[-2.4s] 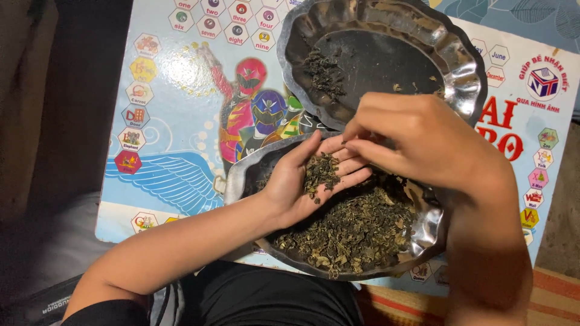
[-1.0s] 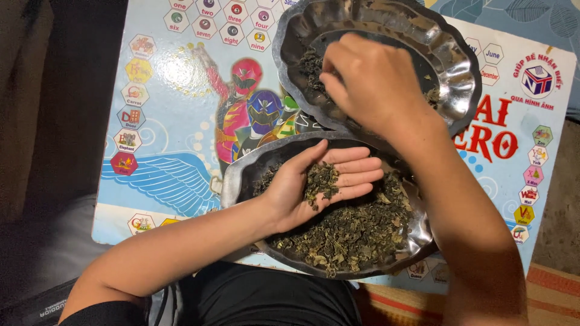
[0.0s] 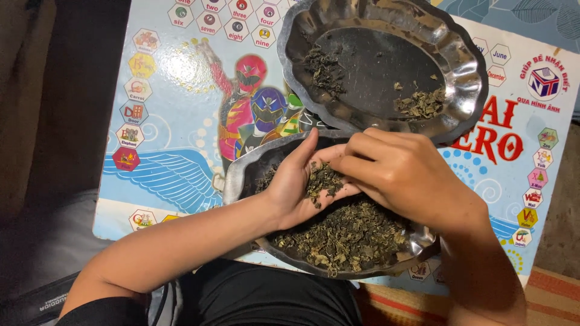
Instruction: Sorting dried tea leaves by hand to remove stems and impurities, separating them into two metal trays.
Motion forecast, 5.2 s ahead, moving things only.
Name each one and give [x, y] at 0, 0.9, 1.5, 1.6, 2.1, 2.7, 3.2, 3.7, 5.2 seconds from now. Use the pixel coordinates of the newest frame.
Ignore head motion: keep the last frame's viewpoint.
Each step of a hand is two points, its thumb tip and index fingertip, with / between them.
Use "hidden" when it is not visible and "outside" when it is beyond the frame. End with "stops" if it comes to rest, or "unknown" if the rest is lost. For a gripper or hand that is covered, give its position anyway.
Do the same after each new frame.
left hand: [319, 129]/[368, 150] [327, 130]/[375, 142] [318, 129]/[348, 145] [318, 129]/[346, 149] [316, 128]/[364, 140] [317, 128]/[368, 138] [312, 123]/[367, 131] [318, 125]/[373, 136] [316, 127]/[364, 145]
right hand: [334, 176]/[335, 164] [349, 100]/[353, 98] [330, 162]/[338, 157] [336, 159]/[342, 159] [343, 159]/[342, 159] [342, 55]/[343, 55] [342, 188]/[339, 178] [333, 179]/[319, 167] [341, 157]/[341, 155]

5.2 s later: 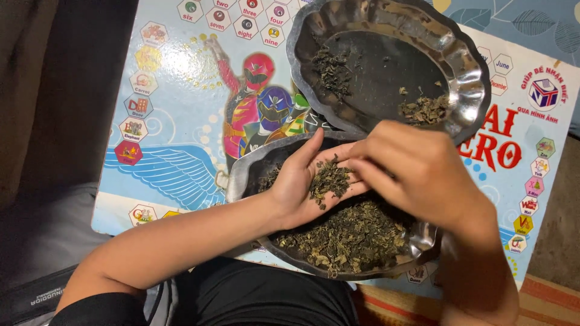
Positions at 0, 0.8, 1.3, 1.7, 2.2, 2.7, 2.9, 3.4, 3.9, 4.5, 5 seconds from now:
right hand: [351, 160]/[351, 158] [363, 105]/[360, 102] [362, 63]/[365, 63] [358, 172]/[358, 163] [359, 172]/[364, 169] [387, 170]/[381, 171] [450, 111]/[445, 113] [466, 111]/[464, 115] [358, 173]/[368, 170] [354, 171]/[354, 167] [366, 159]/[356, 160]

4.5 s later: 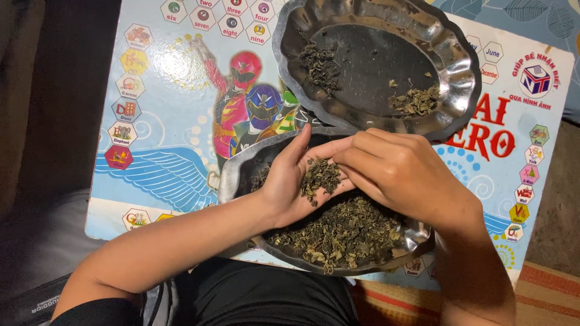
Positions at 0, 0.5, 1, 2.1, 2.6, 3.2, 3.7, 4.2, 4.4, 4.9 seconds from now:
left hand: [311, 125]/[365, 138] [309, 125]/[362, 141] [309, 123]/[367, 138] [316, 127]/[373, 148] [313, 128]/[369, 147] [313, 128]/[369, 147] [312, 128]/[366, 148] [311, 124]/[369, 144] [313, 125]/[368, 142] [310, 123]/[361, 150]
right hand: [342, 167]/[342, 163] [354, 154]/[344, 156] [452, 93]/[445, 91] [343, 174]/[357, 176] [350, 167]/[355, 165] [344, 176]/[353, 170] [342, 177]/[353, 174] [345, 76]/[349, 74] [337, 59]/[336, 53] [332, 165]/[316, 156]

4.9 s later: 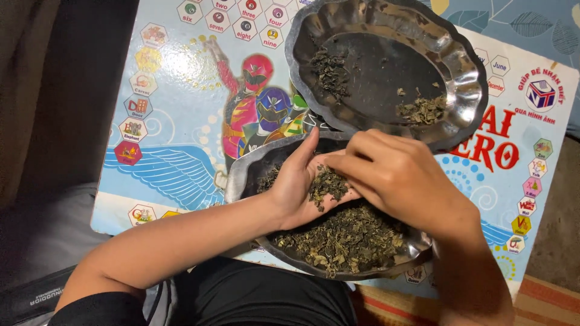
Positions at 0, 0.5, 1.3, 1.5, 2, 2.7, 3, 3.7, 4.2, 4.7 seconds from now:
handful of dried tea leaves: [327, 185] [327, 185] [326, 186] [326, 186] [326, 183] [324, 182] [323, 182] [315, 180] stops
left hand: [321, 128]/[370, 156] [320, 128]/[370, 159] [320, 127]/[371, 155] [320, 128]/[372, 154] [317, 128]/[369, 152] [315, 124]/[375, 148] [315, 125]/[372, 145] [309, 123]/[369, 139] stops
right hand: [341, 170]/[326, 160] [340, 169]/[346, 167] [339, 174]/[334, 162] [341, 172]/[336, 164] [346, 166]/[337, 159] [365, 79]/[368, 79] [342, 185]/[345, 182] [321, 187]/[337, 199] [318, 191]/[331, 196] [329, 181]/[340, 188]

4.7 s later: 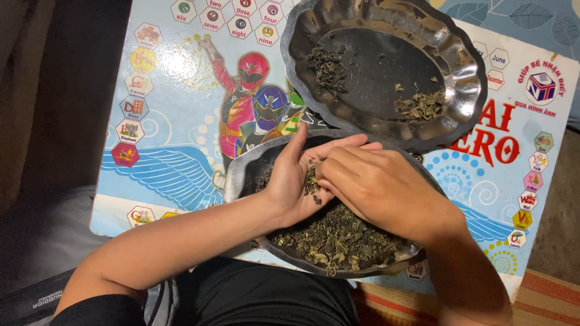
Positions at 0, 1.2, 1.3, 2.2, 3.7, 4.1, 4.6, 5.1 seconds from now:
handful of dried tea leaves: [312, 180] [321, 177] [323, 177] [324, 180] [320, 176] stops
left hand: [306, 123]/[366, 140] [308, 123]/[357, 143] [309, 123]/[367, 142] [320, 128]/[370, 141] [315, 126]/[368, 139] stops
right hand: [327, 179]/[338, 186] [336, 155]/[335, 158] [369, 137]/[363, 134] [350, 186]/[360, 185] [357, 77]/[358, 71] [340, 183]/[346, 177] [331, 189]/[348, 190] [360, 125]/[360, 126]

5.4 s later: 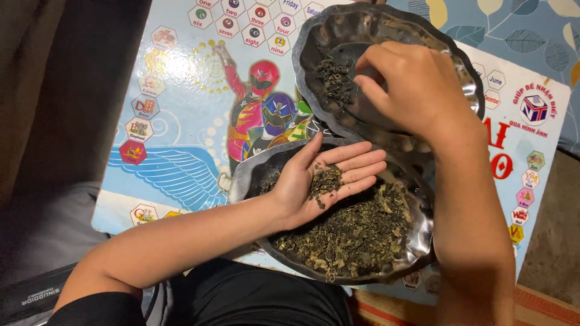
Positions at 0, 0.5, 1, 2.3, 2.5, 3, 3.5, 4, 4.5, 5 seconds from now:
right hand: [362, 78]/[364, 71] [344, 179]/[352, 182] [341, 181]/[341, 175] [374, 119]/[377, 112] [348, 170]/[353, 163] [341, 184]/[337, 176] [344, 167]/[344, 166] [360, 159]/[360, 158] [341, 191]/[355, 191] [336, 186]/[352, 193]

